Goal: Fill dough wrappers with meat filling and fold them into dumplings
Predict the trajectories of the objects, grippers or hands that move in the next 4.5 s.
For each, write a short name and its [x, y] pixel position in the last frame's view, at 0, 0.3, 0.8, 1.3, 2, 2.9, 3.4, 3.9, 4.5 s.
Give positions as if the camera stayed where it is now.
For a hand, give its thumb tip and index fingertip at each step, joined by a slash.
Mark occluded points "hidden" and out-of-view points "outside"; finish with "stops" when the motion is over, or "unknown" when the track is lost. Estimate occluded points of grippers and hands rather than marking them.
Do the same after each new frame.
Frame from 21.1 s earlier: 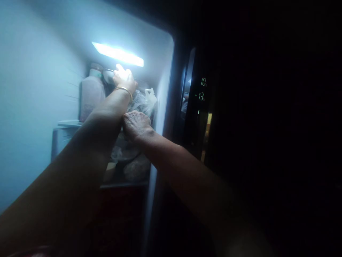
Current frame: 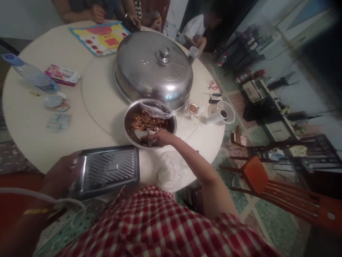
metal spoon: [149, 138] [146, 137] [153, 134] [142, 123] [155, 135] [158, 132] [161, 134] [160, 138] [166, 140]
left hand: [85, 158]/[87, 152] [127, 140]/[126, 132] [127, 138]/[126, 128] [130, 134]/[131, 131] [134, 135]/[132, 135] [130, 125]/[126, 115] [139, 106]/[141, 106] unknown
right hand: [157, 140]/[147, 139] [149, 142]/[145, 138] [155, 129]/[152, 128] [144, 123]/[141, 122] [157, 137]/[155, 136] [160, 131]/[156, 129] [164, 138]/[160, 137] [161, 143]/[162, 142] [168, 113]/[166, 113]

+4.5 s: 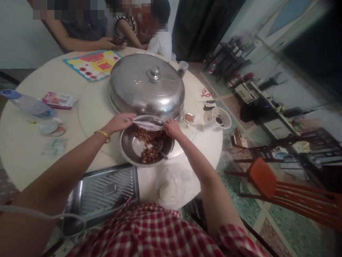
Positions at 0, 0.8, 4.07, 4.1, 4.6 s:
clear plastic wrap: [149, 124] [149, 130] [150, 142] stops
left hand: [131, 122]/[133, 122] [124, 135]/[124, 130] [150, 196]/[149, 190] [154, 197]/[153, 191] [165, 191]/[165, 185]
right hand: [163, 127]/[162, 127] [170, 140]/[172, 142] [217, 179]/[212, 173] [212, 184]/[208, 180] [181, 191]/[183, 181]

